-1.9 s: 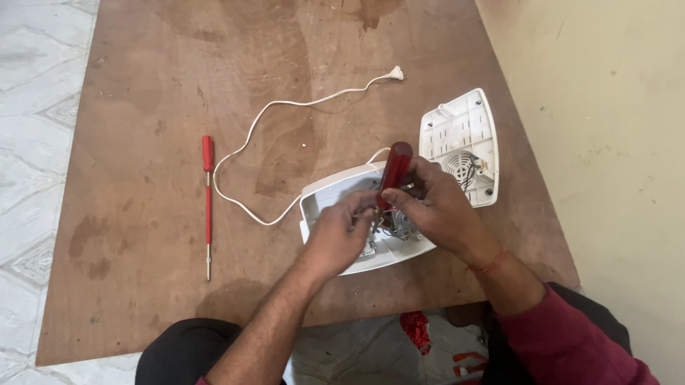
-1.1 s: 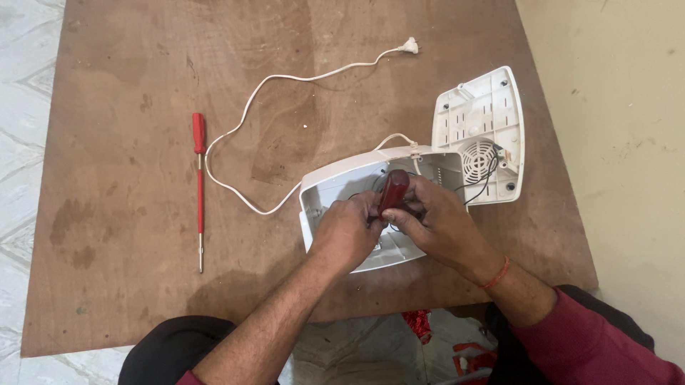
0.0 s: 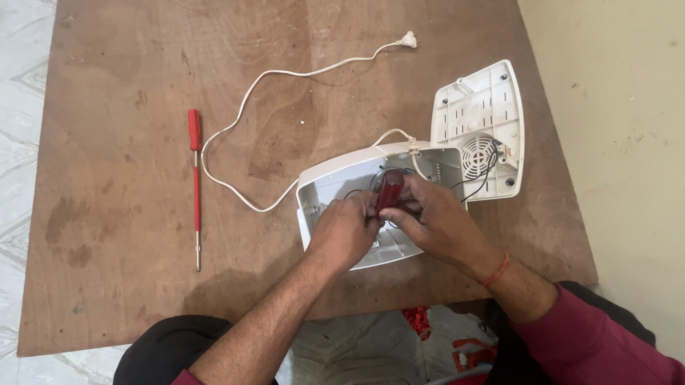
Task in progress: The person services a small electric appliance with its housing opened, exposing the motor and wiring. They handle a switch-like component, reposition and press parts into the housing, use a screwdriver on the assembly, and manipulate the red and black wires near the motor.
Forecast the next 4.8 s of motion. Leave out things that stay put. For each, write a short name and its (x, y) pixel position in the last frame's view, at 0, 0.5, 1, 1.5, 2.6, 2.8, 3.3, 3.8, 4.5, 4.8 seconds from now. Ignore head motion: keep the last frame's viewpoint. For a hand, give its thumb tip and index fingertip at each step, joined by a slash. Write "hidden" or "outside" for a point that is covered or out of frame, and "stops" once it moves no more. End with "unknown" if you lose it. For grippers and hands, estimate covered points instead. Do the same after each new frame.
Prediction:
screwdriver with thick dark red handle: (387, 196) (387, 201) (386, 207) (394, 204) (390, 206) (390, 205) (389, 204) (386, 206) (303, 182) (297, 183)
left hand: (377, 220)/(377, 203) (383, 222)/(379, 206) (377, 222)/(382, 208) (401, 226)/(386, 207) (396, 225)/(390, 205) (396, 226)/(392, 201) (397, 224)/(388, 209) (397, 221)/(388, 206) (324, 168)/(323, 187) (315, 168)/(314, 188)
right hand: (385, 215)/(387, 188) (383, 221)/(391, 196) (401, 211)/(383, 180) (396, 208)/(399, 177) (408, 203)/(403, 188) (406, 202)/(397, 182) (408, 206)/(402, 180) (401, 209)/(400, 192) (377, 303)/(373, 294) (376, 291)/(370, 283)

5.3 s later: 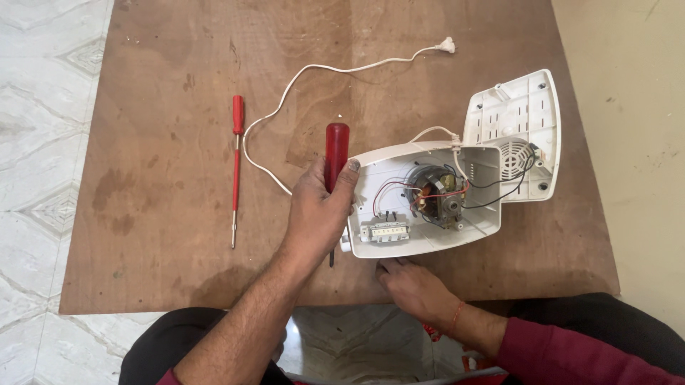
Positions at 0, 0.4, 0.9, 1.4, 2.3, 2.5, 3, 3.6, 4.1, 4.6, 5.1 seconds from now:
screwdriver with thick dark red handle: (335, 176) (342, 182) (353, 187) (362, 202) (376, 212) (376, 210) (370, 208) (316, 198) (325, 200) (330, 203) (332, 204)
left hand: (355, 162)/(349, 179) (363, 173)/(355, 183) (375, 180)/(368, 189) (393, 206)/(382, 207) (406, 217)/(392, 215) (403, 211)/(393, 208) (395, 207)/(387, 203) (340, 188)/(335, 190) (348, 192)/(346, 192) (354, 193)/(352, 194) (355, 195)/(353, 195)
right hand: (391, 286)/(386, 277) (390, 285)/(383, 274) (389, 284)/(383, 273) (409, 266)/(421, 261) (420, 227)/(430, 225) (424, 221)/(417, 207) (410, 215)/(407, 205) (370, 235)/(369, 228) (372, 231)/(371, 224) (372, 231)/(376, 226) (373, 232)/(376, 229)

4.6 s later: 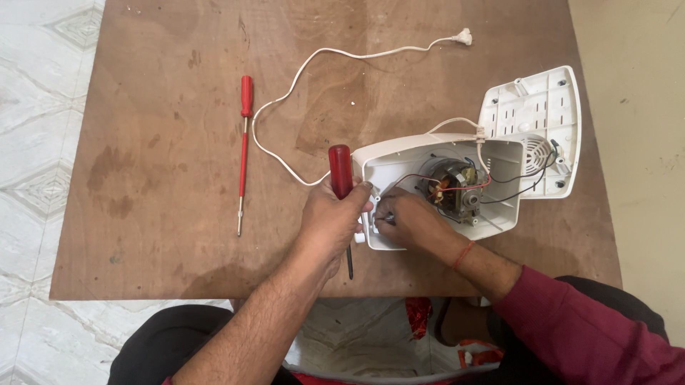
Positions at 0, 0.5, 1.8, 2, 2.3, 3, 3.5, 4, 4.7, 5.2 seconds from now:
screwdriver with thick dark red handle: (342, 192) (344, 193) (345, 192) (345, 192) (344, 191) (346, 191) (345, 191) (344, 187) (408, 169) (387, 180)
left hand: (369, 184)/(365, 184) (370, 186)/(366, 186) (370, 184)/(367, 189) (369, 185)/(366, 189) (370, 184)/(366, 189) (370, 182)/(367, 189) (371, 183)/(366, 189) (367, 175)/(364, 184) (420, 182)/(415, 155) (399, 188)/(387, 171)
right hand: (380, 223)/(383, 219) (381, 225)/(382, 221) (376, 228)/(383, 218) (375, 233)/(387, 219) (380, 230)/(384, 219) (381, 227)/(385, 220) (376, 227)/(382, 225) (377, 222)/(384, 217) (391, 216)/(389, 204) (384, 215)/(386, 208)

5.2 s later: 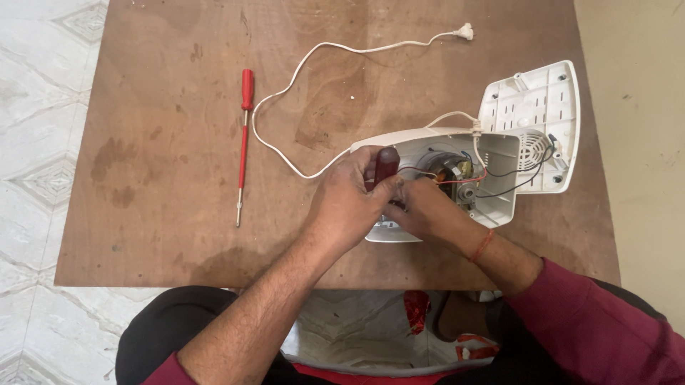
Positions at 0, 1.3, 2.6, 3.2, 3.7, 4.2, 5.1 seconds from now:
left hand: (395, 181)/(383, 164) (399, 181)/(386, 164) (408, 186)/(399, 145) (404, 177)/(399, 154) (407, 183)/(407, 150) (395, 177)/(396, 154) (405, 182)/(405, 161)
right hand: (382, 208)/(384, 202) (381, 209)/(385, 205) (390, 197)/(389, 182) (394, 194)/(378, 179) (390, 194)/(382, 179) (394, 195)/(383, 182) (400, 192)/(382, 170)

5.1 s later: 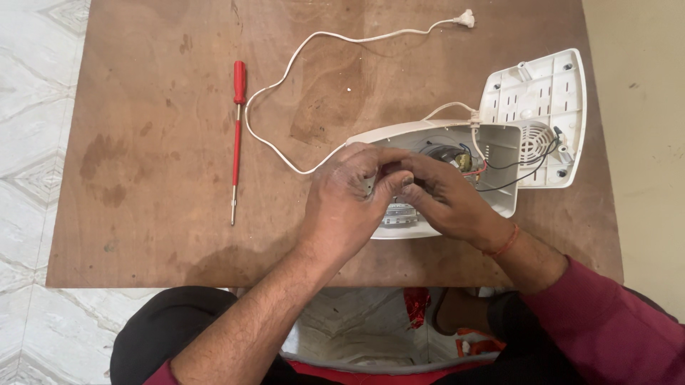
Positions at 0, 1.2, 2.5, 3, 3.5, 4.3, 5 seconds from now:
screwdriver with thick dark red handle: (390, 170) (393, 172) (394, 173) (380, 181) (389, 171) (394, 177) (389, 170)
left hand: (404, 178)/(404, 156) (405, 175)/(404, 146) (392, 173)/(405, 163) (405, 183)/(389, 179) (387, 165)/(395, 129) (400, 181)/(413, 157) (401, 181)/(397, 153)
right hand: (399, 189)/(380, 165) (402, 180)/(391, 162) (400, 182)/(400, 168) (392, 193)/(389, 174) (399, 184)/(388, 158) (397, 191)/(389, 169) (399, 186)/(386, 169)

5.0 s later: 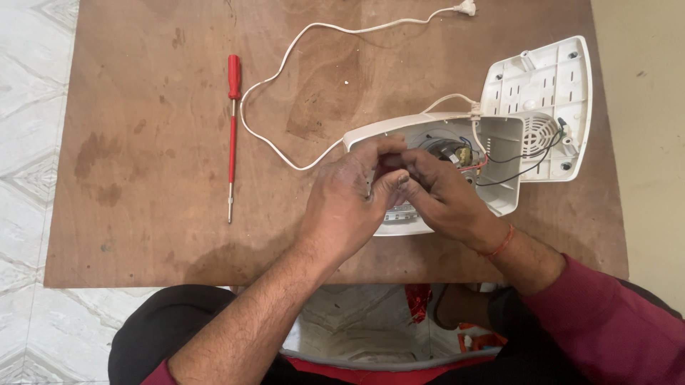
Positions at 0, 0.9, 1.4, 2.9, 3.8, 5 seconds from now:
screwdriver with thick dark red handle: (387, 166) (393, 175) (398, 169) (393, 175) hidden (459, 197)
left hand: (400, 177)/(396, 148) (404, 181)/(419, 150) (396, 177)/(417, 150) (412, 183)/(416, 159) (443, 199)/(460, 173) (473, 204)/(489, 174)
right hand: (399, 181)/(385, 164) (392, 188)/(386, 170) (393, 188)/(389, 163) (392, 196)/(385, 172) (412, 204)/(400, 189) (444, 212)/(438, 188)

